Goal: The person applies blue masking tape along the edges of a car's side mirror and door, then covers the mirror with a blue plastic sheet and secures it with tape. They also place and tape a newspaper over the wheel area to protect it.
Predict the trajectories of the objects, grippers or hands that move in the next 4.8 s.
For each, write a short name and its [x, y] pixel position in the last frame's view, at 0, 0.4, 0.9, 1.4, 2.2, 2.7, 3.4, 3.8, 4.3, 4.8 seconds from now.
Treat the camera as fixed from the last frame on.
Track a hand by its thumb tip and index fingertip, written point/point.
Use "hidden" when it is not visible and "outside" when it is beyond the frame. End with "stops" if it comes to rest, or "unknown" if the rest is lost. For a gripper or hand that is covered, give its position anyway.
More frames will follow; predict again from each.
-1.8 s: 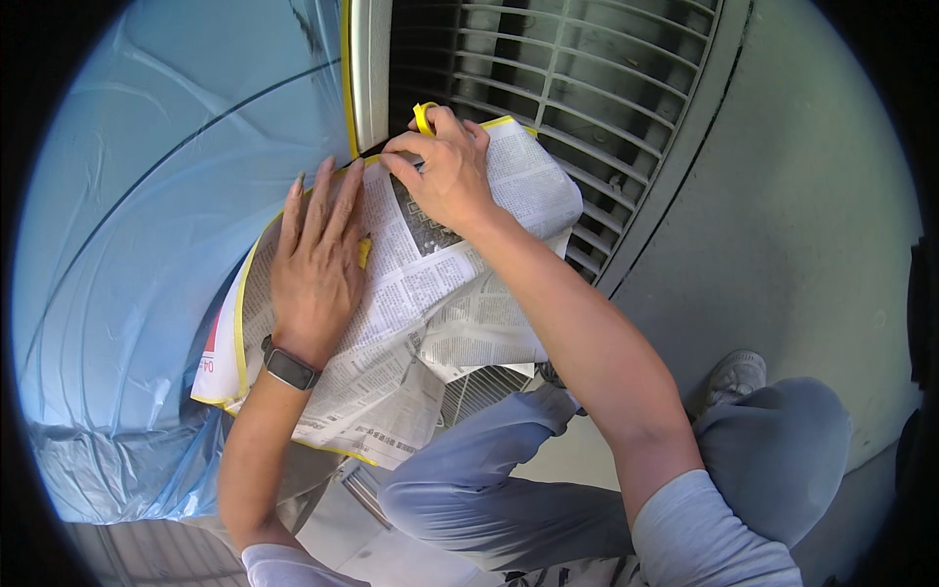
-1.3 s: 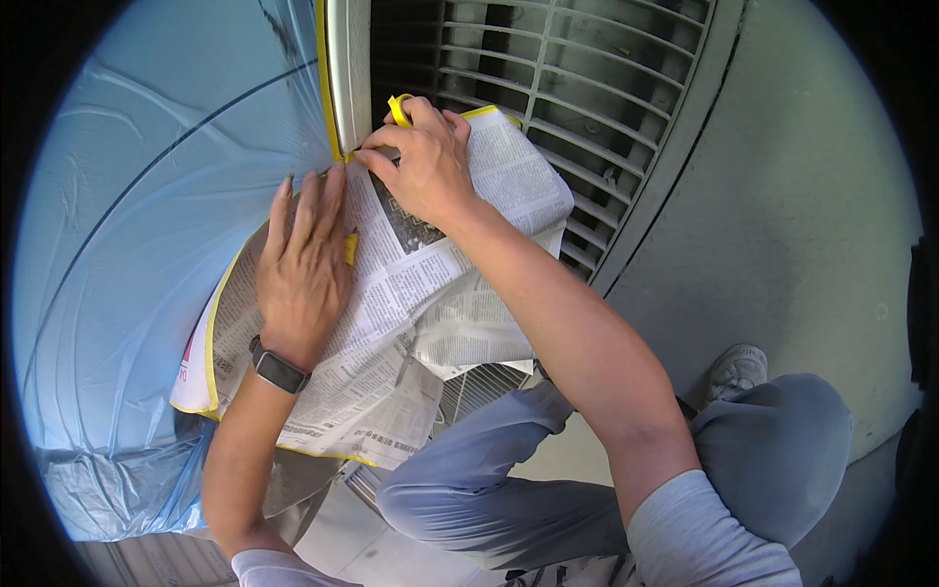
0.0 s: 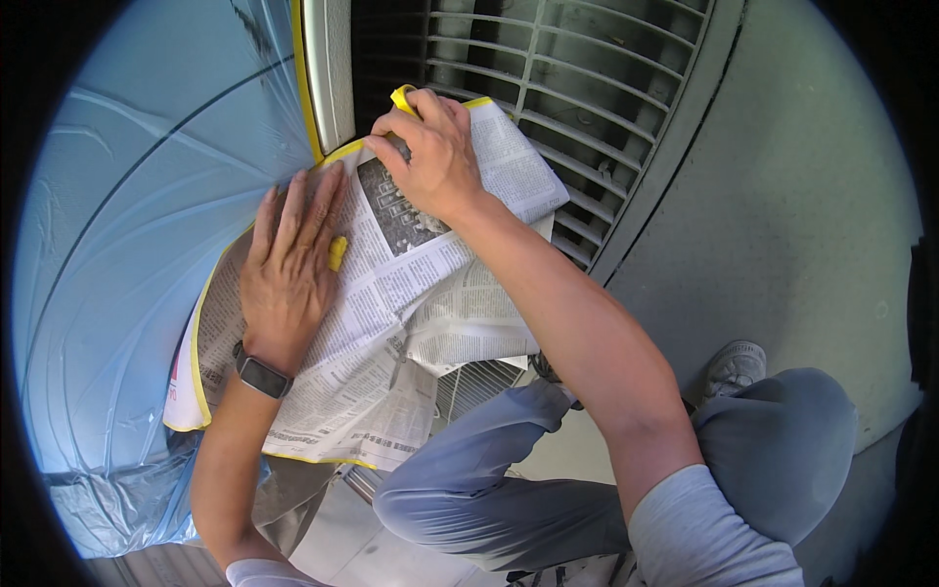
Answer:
newspaper sheet with yellow taped edges: [374, 293] [372, 291] [369, 284] [369, 282] [346, 286] [350, 296] [336, 312] [319, 327] [322, 329] [348, 315]
roll of yellow masking tape: [405, 100] [395, 98] [395, 101] [423, 86] [396, 122] [401, 119] [394, 118] [399, 114] [403, 112] [412, 102]
left hand: [327, 244]/[338, 177] [330, 222]/[339, 157] [324, 142]/[342, 70] [322, 142]/[340, 73] [460, 300]/[460, 267] [435, 326]/[441, 315] [244, 326]/[199, 254] [293, 376]/[217, 348] [322, 403]/[262, 407] [381, 456]/[345, 451]
right hand: [368, 147]/[381, 136] [359, 145]/[371, 133] [360, 143]/[367, 132] [369, 134]/[383, 107] [356, 172]/[355, 142] [347, 181]/[359, 147] [318, 184]/[358, 147] [329, 180]/[361, 147] [343, 164]/[370, 135] [357, 143]/[388, 117]

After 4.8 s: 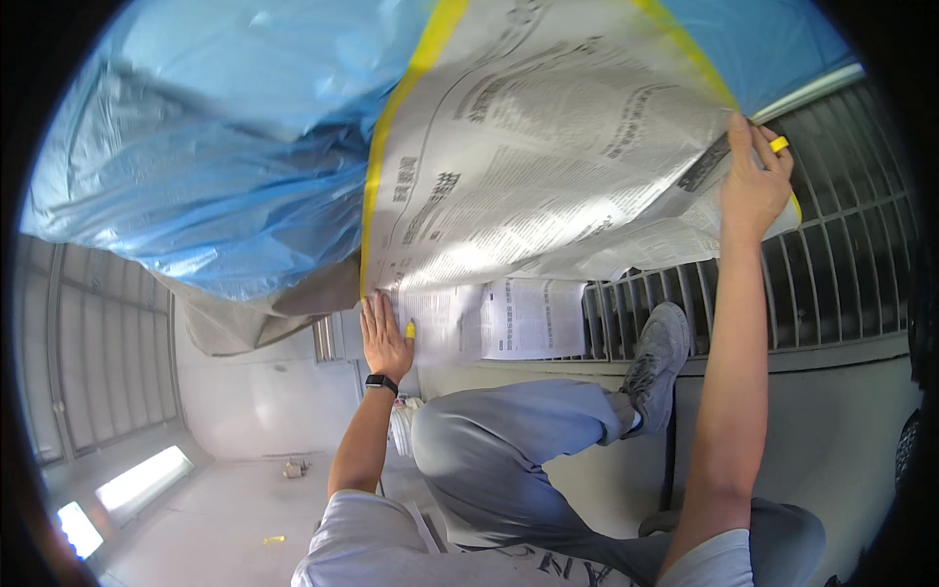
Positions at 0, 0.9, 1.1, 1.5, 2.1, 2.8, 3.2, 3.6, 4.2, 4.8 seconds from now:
newspaper sheet with yellow taped edges: [543, 198] [528, 243] [523, 242] [522, 231] [528, 221] [468, 265] [470, 252] [474, 251] [436, 278] [430, 280]
roll of yellow masking tape: [779, 144] [786, 131] [792, 129] [790, 126] [703, 120] [442, 168] [420, 149] [419, 149] [407, 284] [401, 295]
left hand: [408, 325]/[382, 295] [375, 304]/[376, 302] [373, 306]/[373, 303] [374, 340]/[371, 326] [379, 290]/[378, 294] [378, 283]/[376, 293] [416, 304]/[394, 307] [445, 246]/[411, 215] [416, 294]/[394, 279] [399, 299]/[399, 296]
right hand: [726, 114]/[741, 120] [780, 95]/[784, 106] [789, 89]/[787, 95] [782, 84]/[781, 91] [784, 84]/[785, 100] [440, 214]/[438, 199] [415, 199]/[432, 197] [410, 197]/[427, 193] [427, 307]/[408, 306] [419, 316]/[403, 307]

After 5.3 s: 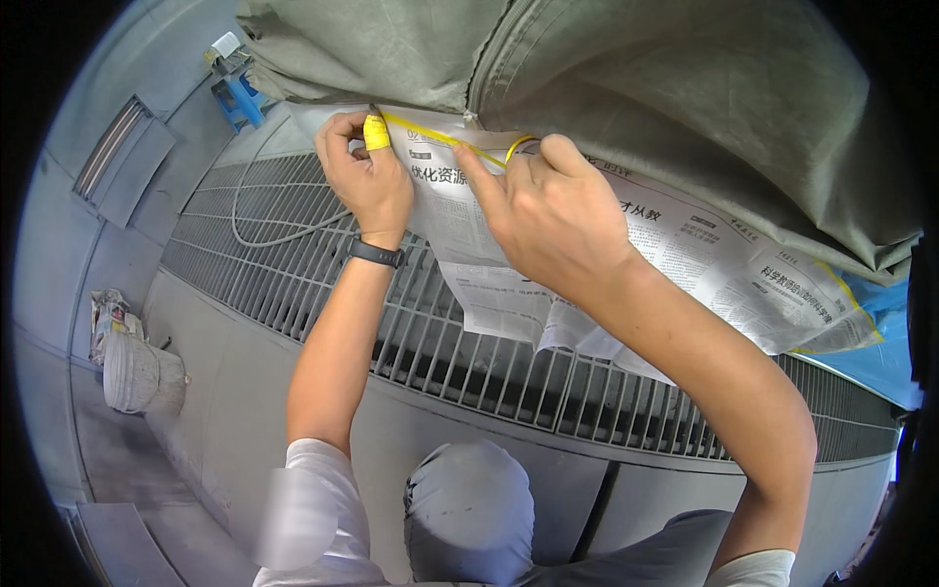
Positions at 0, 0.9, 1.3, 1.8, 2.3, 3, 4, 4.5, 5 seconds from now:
newspaper sheet with yellow taped edges: [646, 257] [622, 248] [638, 227] [638, 227] [638, 227] [638, 227] [638, 227] [643, 201] [695, 202]
roll of yellow masking tape: [524, 153] [459, 275] [504, 293] [493, 243] [495, 214] hidden [729, 443] [745, 338] [754, 340]
left hand: [377, 124]/[368, 120] [492, 179]/[396, 140] [494, 317]/[478, 289] [446, 257]/[442, 255] [491, 239]/[442, 229] [587, 419]/[625, 415] [637, 389]/[645, 376] [652, 349]/[667, 336] [676, 376]/[679, 364]
right hand: [512, 196]/[479, 151] [473, 306]/[447, 288] [519, 329]/[479, 296] [498, 292]/[488, 270] [477, 270]/[476, 255] [666, 454]/[664, 445] [729, 448]/[724, 433] [734, 326]/[736, 322] [750, 330]/[748, 325]

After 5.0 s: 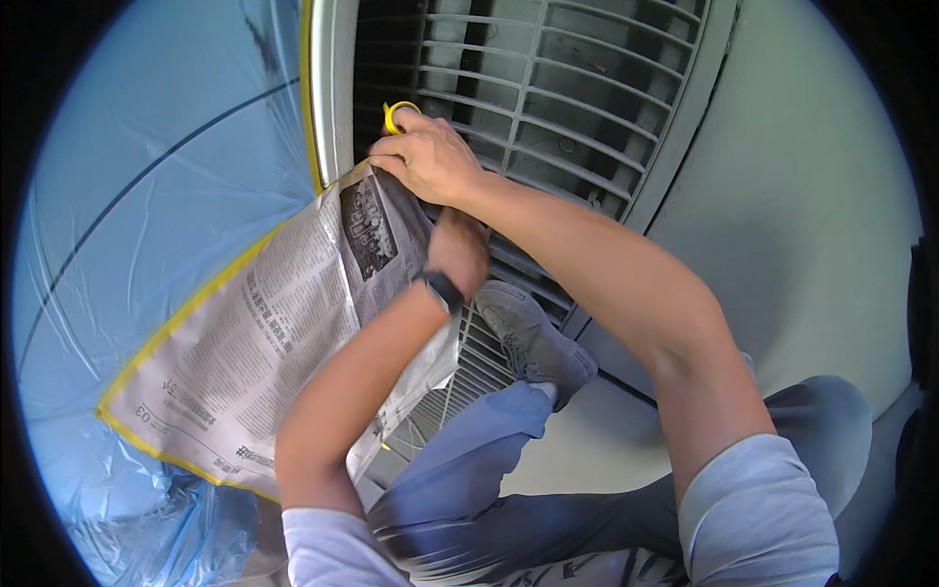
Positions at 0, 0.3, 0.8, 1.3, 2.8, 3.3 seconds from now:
newspaper sheet with yellow taped edges: [279, 330] [337, 363] [319, 341] [320, 346] [293, 338] [335, 325]
roll of yellow masking tape: [402, 117] [415, 129] [415, 134] [406, 183] [407, 143] [548, 203]
left hand: [477, 249]/[471, 221] [370, 204]/[381, 143] [339, 167]/[360, 105] unknown
right hand: [376, 164]/[376, 156] [378, 165]/[376, 155] [373, 165]/[373, 150] [378, 203]/[377, 183] [408, 163]/[391, 155] [587, 230]/[574, 239]

